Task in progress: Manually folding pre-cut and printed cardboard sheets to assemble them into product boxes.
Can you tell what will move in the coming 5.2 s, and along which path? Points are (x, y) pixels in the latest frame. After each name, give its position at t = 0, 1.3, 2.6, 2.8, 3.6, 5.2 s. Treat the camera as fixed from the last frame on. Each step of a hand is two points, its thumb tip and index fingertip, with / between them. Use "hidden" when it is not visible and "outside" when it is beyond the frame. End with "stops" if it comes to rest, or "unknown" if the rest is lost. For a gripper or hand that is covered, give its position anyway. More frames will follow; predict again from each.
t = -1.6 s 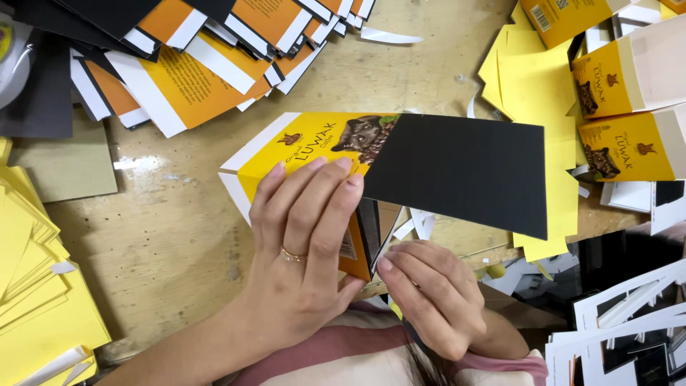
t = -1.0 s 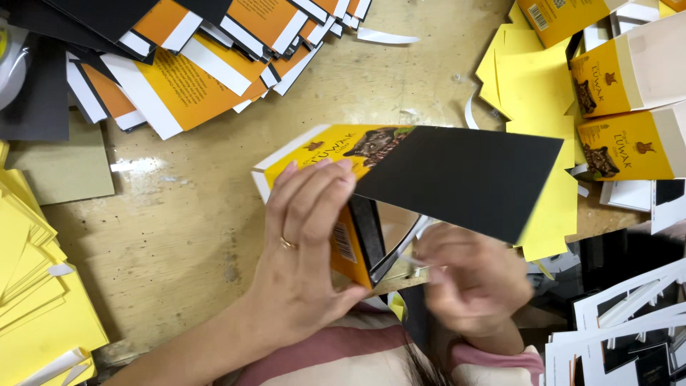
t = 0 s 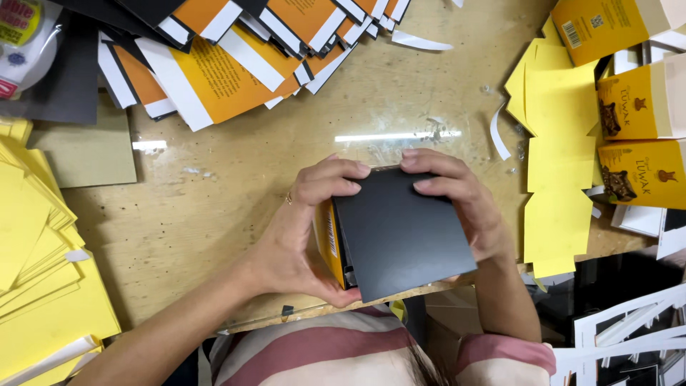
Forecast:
yellow and black Luwak coffee box: (394, 227) (404, 218) (432, 248) (466, 247) outside outside
yellow and black Luwak coffee box: hidden hidden outside outside outside (620, 74)
left hand: (370, 293)/(355, 191) (373, 290)/(355, 190) (375, 281)/(334, 181) (366, 281)/(320, 168) (315, 171)/(325, 136) outside
right hand: (449, 266)/(420, 189) (376, 285)/(350, 253) (369, 293)/(430, 170) (390, 276)/(437, 190) (515, 39)/(622, 22) (487, 147)/(541, 80)

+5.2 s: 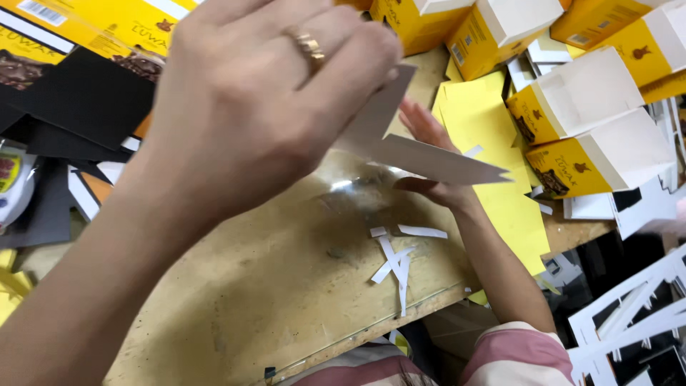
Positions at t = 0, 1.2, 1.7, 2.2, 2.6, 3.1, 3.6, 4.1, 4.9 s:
yellow and black Luwak coffee box: (391, 134) (314, 228) (322, 231) stops
left hand: (371, 34)/(359, 54) (279, 283)/(260, 256) (321, 282)/(282, 227) (320, 286)/(281, 226) (322, 285)/(281, 226) stops
right hand: (404, 181)/(427, 119) (337, 283)/(357, 219) (329, 227)/(322, 202) (323, 209)/(322, 198) (316, 213)/(322, 206) (321, 204)/(324, 201) (323, 212)/(328, 203) (322, 203)/(328, 202) (323, 205)/(330, 203)

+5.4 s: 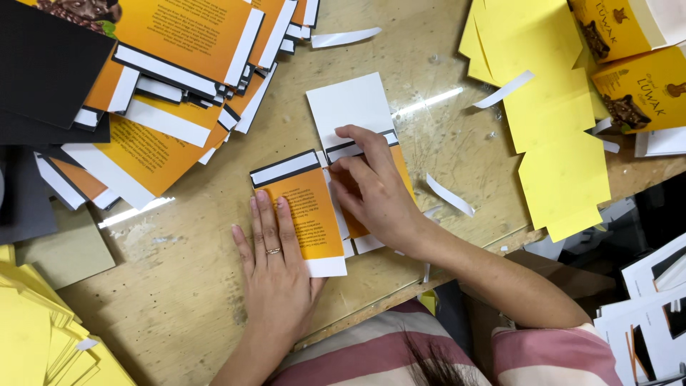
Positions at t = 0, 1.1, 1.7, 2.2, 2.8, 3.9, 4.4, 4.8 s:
yellow and black Luwak coffee box: (328, 194) (329, 191) (347, 188) (328, 193) (326, 197) (293, 222) (318, 203) (288, 193)
left hand: (332, 255)/(281, 201) (331, 250)/(281, 200) (331, 252)/(279, 200) (352, 264)/(282, 199) (345, 250)/(309, 198) (277, 251)/(273, 244) (256, 246)/(227, 285) (226, 260)/(201, 256)
right hand: (330, 175)/(336, 167) (330, 164)/(335, 169) (471, 313)/(486, 316) (370, 228)/(362, 173) (352, 218)/(326, 183) (348, 247)/(349, 167) (396, 171)/(375, 177) (384, 181)/(358, 186)

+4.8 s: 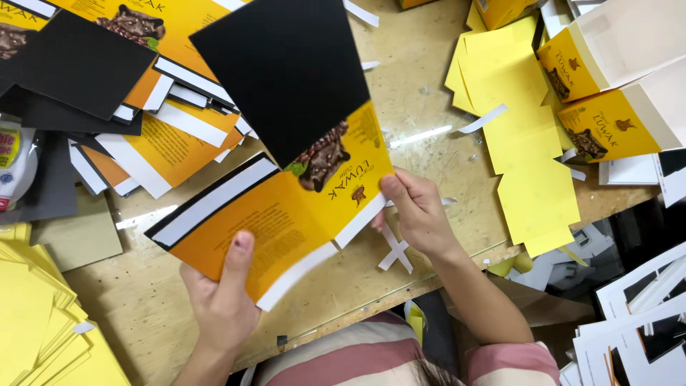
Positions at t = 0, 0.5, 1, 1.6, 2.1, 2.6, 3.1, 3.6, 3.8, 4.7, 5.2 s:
yellow and black Luwak coffee box: (300, 188) (326, 176) (302, 174) (306, 180) (350, 204) (350, 196) (337, 174) (308, 184) (301, 179) (273, 192) (330, 273)
left hand: (242, 241)/(218, 238) (338, 283)/(318, 279) (299, 248)/(319, 234) (313, 233)/(298, 237) (305, 268)/(318, 245) (309, 263)/(325, 221) (353, 259)/(324, 261) (304, 205)/(302, 205) (297, 196)/(305, 194) (288, 237)/(224, 169) (312, 321)/(328, 199)
right hand: (384, 182)/(360, 189) (388, 192)/(378, 186) (358, 203)/(343, 211) (349, 206)/(341, 208) (391, 164)/(381, 171) (355, 248)/(358, 233) (352, 245)/(359, 236) (343, 265)/(342, 245) (340, 257)/(344, 219) (445, 220)/(447, 221) (409, 318)/(366, 314)

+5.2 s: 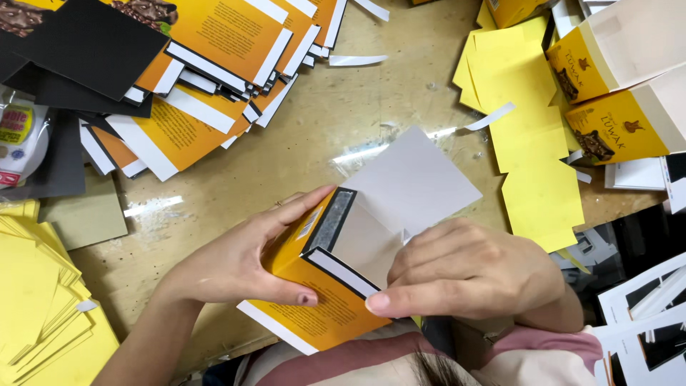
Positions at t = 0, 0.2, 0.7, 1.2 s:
yellow and black Luwak coffee box: (338, 257) (336, 258) (334, 249) (334, 216)
left hand: (318, 305)/(337, 188) (314, 294)/(335, 196) (309, 279)/(326, 194) (315, 284)/(292, 168)
right hand: (416, 302)/(374, 297) (418, 313)/(379, 293) (392, 302)/(381, 280) (405, 243)/(403, 239)

